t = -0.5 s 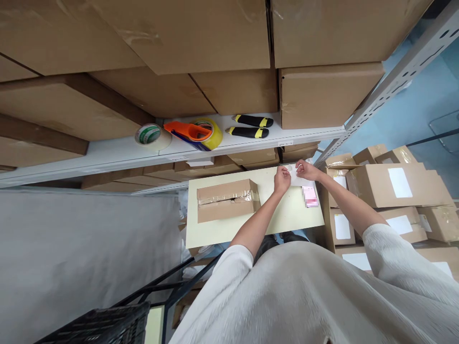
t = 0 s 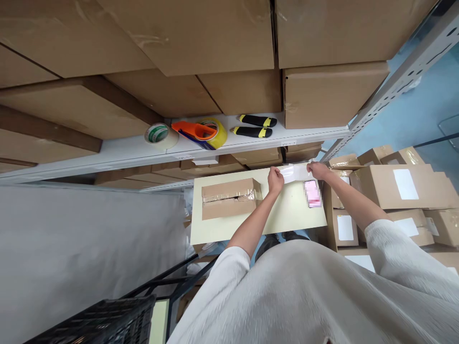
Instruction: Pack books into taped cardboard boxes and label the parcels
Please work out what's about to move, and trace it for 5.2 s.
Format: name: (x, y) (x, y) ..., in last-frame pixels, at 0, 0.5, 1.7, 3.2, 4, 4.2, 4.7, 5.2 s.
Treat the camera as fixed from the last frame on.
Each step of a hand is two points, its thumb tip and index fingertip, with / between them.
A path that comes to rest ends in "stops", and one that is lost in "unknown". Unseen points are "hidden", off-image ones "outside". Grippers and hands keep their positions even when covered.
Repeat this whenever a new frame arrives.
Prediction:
small taped cardboard box: (231, 198) (231, 198) (231, 198) (231, 198) (231, 198) (231, 198) (231, 198) (237, 210)
white adhesive label: (288, 173) (280, 172) (276, 176) (236, 200) (237, 199) (237, 199) (233, 201) (239, 205)
label backing paper: (303, 172) (299, 171) (293, 170) (263, 206) stops
left hand: (224, 177)/(224, 174) (217, 174)/(218, 172) (217, 180)/(220, 177) (163, 206)/(163, 202) (167, 207)/(168, 202) (167, 206)/(168, 201) (173, 214)/(174, 198) (165, 212)/(158, 198)
right hand: (259, 175)/(253, 175) (259, 177)/(254, 175) (248, 181)/(245, 176) (187, 201)/(187, 186) (190, 198)/(189, 183) (190, 198)/(188, 185) (174, 214)/(181, 195) (193, 205)/(203, 191)

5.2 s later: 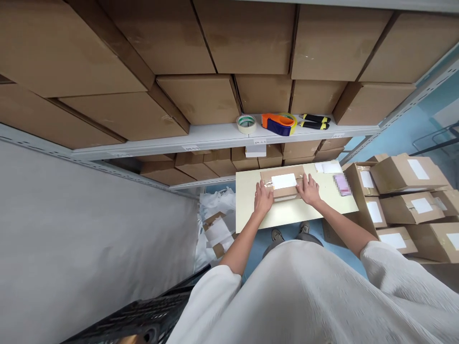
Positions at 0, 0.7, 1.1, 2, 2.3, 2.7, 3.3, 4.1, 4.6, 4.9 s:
small taped cardboard box: (284, 183) (313, 198) (350, 210) (437, 237) (456, 236) outside outside outside outside outside
white adhesive label: (284, 181) (313, 194) (354, 205) outside outside outside outside outside outside outside
left hand: (219, 192)/(210, 181) (241, 191)/(235, 177) (274, 194)/(268, 179) (341, 202)/(335, 184) (359, 203)/(351, 185) (380, 200)/(363, 190) (372, 200)/(361, 196) (373, 201)/(358, 193) (356, 203)/(347, 194) (317, 206)/(312, 197)
right hand: (242, 186)/(247, 175) (272, 187)/(275, 179) (306, 193)/(306, 185) (391, 199)/(385, 194) (407, 197)/(400, 193) (426, 187)/(408, 189) (396, 193)/(391, 189) (383, 198)/(377, 190) (374, 203)/(368, 194) (337, 206)/(330, 199)

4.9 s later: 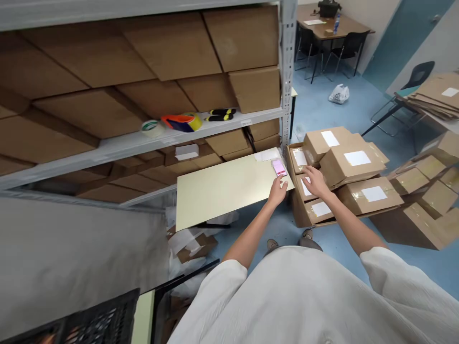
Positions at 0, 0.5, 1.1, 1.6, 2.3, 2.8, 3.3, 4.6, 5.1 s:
red book: hidden outside outside outside outside outside outside (106, 197) (167, 180)
left hand: (231, 183)/(229, 175) (187, 198)/(185, 190) (133, 240)/(126, 237) (90, 335)/(78, 336) outside outside outside (51, 282)/(53, 271) (119, 214)/(119, 203)
right hand: (248, 179)/(245, 173) (205, 188)/(203, 185) (143, 217)/(139, 219) (95, 298)/(90, 303) outside outside outside (61, 238)/(80, 230) (124, 200)/(135, 199)

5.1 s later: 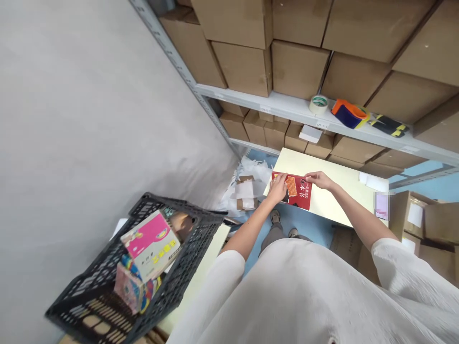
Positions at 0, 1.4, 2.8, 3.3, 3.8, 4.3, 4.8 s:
red book: (292, 189) (290, 193) (286, 188) (285, 188) (283, 189) (279, 185) (287, 182)
left hand: (230, 185)/(233, 175) (233, 186)/(234, 177) (219, 164)/(221, 168) (228, 179)/(231, 174) (228, 186)/(230, 176) (238, 177)/(233, 170) (232, 172)/(228, 162)
right hand: (249, 181)/(249, 182) (247, 181)/(247, 181) (259, 165)/(253, 172) (245, 181)/(246, 179) (243, 180)/(244, 180) (244, 169)/(237, 174) (237, 173)/(237, 171)

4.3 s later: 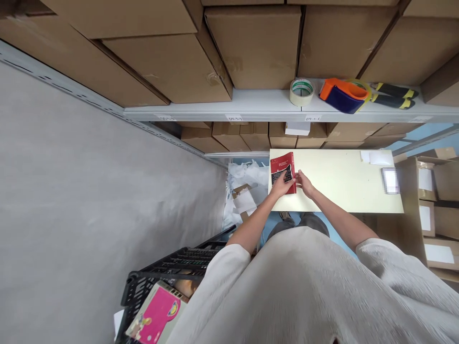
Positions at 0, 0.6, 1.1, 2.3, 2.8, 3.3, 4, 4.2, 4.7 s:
red book: (283, 173) (293, 170) (289, 176) (285, 168) (302, 168) stops
black and yellow utility knife: (392, 101) (392, 101) (392, 101) (392, 101) (392, 101) (390, 99) (378, 186) (378, 186) (437, 195)
left hand: (239, 181)/(231, 172) (231, 177)/(223, 166) unknown
right hand: (244, 171)/(237, 177) (238, 178)/(237, 174) (243, 191)/(243, 186) (244, 176)/(243, 173) (327, 131)/(325, 123) (325, 107)/(324, 104) (313, 188)/(313, 186) (313, 189)/(313, 186) (317, 152)/(312, 148)

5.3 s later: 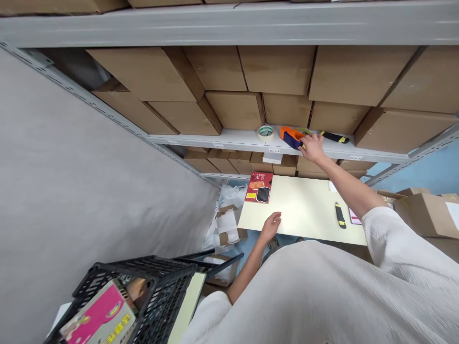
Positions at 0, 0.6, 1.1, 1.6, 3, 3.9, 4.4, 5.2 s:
orange and blue tape dispenser: (295, 139) (317, 200) (331, 225) (331, 223) (315, 179) stops
white foam wrapping sheet: (227, 223) (227, 223) (227, 223) (227, 223) (227, 223) (204, 189) (208, 188) (211, 175)
left hand: (227, 219)/(227, 215) (237, 220)/(238, 217) (244, 228)/(245, 226) (246, 229)/(247, 227) (172, 246)/(171, 240) unknown
right hand: (244, 149)/(243, 143) (259, 201)/(259, 199) (269, 220)/(270, 218) (270, 220)/(272, 216) (183, 227)/(184, 227) (177, 216)/(177, 217) (177, 222)/(177, 220) (162, 196)/(159, 195)

